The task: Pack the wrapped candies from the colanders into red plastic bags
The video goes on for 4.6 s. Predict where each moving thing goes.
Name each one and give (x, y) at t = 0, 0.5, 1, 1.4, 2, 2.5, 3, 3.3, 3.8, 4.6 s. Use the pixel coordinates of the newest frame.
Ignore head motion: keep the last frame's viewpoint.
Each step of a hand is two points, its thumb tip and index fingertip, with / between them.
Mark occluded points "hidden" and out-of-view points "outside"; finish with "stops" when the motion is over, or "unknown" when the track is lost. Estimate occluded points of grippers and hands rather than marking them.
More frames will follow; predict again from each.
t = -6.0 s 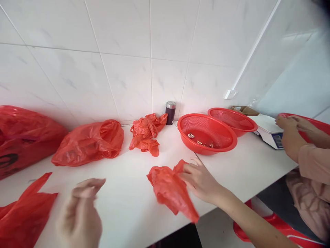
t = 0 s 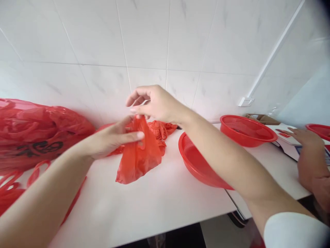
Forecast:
red plastic bag: (138, 153) (128, 172) (140, 168) (128, 183) (134, 173) (138, 177) (123, 195) (124, 192) (126, 193) (123, 192)
left hand: (145, 132)/(147, 118) (129, 135)/(130, 148) (123, 153)/(133, 149) (120, 164)/(129, 157) (113, 176)/(110, 189) (132, 176)/(130, 162) (125, 178)/(128, 178) (122, 177)/(129, 172) (126, 177)/(129, 172) (119, 179)/(116, 182)
right hand: (129, 110)/(127, 109) (132, 141)/(135, 137) (135, 142)/(128, 145) (147, 143)/(147, 149) (160, 144)/(161, 148) (141, 164)/(149, 151) (135, 174)/(136, 168) (141, 175)/(138, 176) (145, 177)/(139, 174) (141, 175)/(140, 175)

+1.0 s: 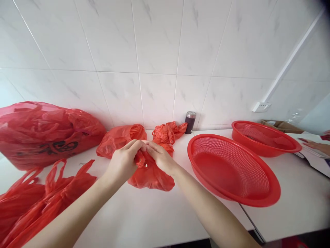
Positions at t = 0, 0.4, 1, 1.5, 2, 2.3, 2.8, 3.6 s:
red plastic bag: (150, 174) (137, 187) (143, 177) (146, 181) (131, 199) (131, 196) (133, 197) (130, 195)
left hand: (133, 157)/(143, 153) (130, 168)/(138, 161) (123, 179)/(119, 192) (141, 180)/(139, 166) (133, 181)/(136, 182) (130, 180)/(137, 176) (133, 180)/(137, 175) (127, 182)/(124, 184)
right hand: (146, 146)/(138, 149) (157, 148)/(157, 154) (168, 148)/(169, 153) (149, 168)/(157, 155) (142, 177)/(144, 172) (148, 179)/(145, 180) (152, 181)/(146, 177) (148, 180)/(147, 180)

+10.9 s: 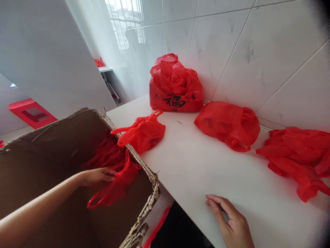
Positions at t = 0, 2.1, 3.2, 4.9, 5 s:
tied red plastic bag: (118, 183) (126, 171) hidden hidden hidden
tied red plastic bag: (140, 135) hidden (121, 175) hidden hidden
small tied red plastic bag: (154, 131) (154, 131) (143, 130) (120, 168) (120, 168)

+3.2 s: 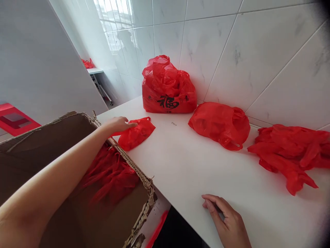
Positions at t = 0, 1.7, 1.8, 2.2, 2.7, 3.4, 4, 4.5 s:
small tied red plastic bag: (136, 134) (113, 175) (112, 175) hidden hidden hidden hidden hidden
left hand: (135, 124)/(128, 123) (134, 189)/(134, 189) (135, 187)/(135, 187) unknown
right hand: (208, 203)/(203, 199) (207, 205)/(203, 200) (208, 205)/(203, 200) (208, 212)/(200, 208) outside outside outside (320, 153)/(321, 138)

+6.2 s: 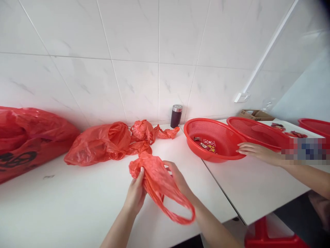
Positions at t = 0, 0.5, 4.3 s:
red plastic bag: (157, 179) (154, 173) (174, 196)
handful of wrapped candies: (206, 144) (206, 144) (204, 157)
right hand: (162, 173)/(162, 166) (177, 160)/(175, 157) (206, 169)/(199, 159)

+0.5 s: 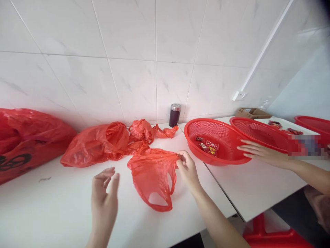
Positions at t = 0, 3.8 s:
red plastic bag: (154, 174) (174, 196)
handful of wrapped candies: (208, 146) (203, 156)
right hand: (176, 160)/(174, 157) (205, 169)/(198, 159)

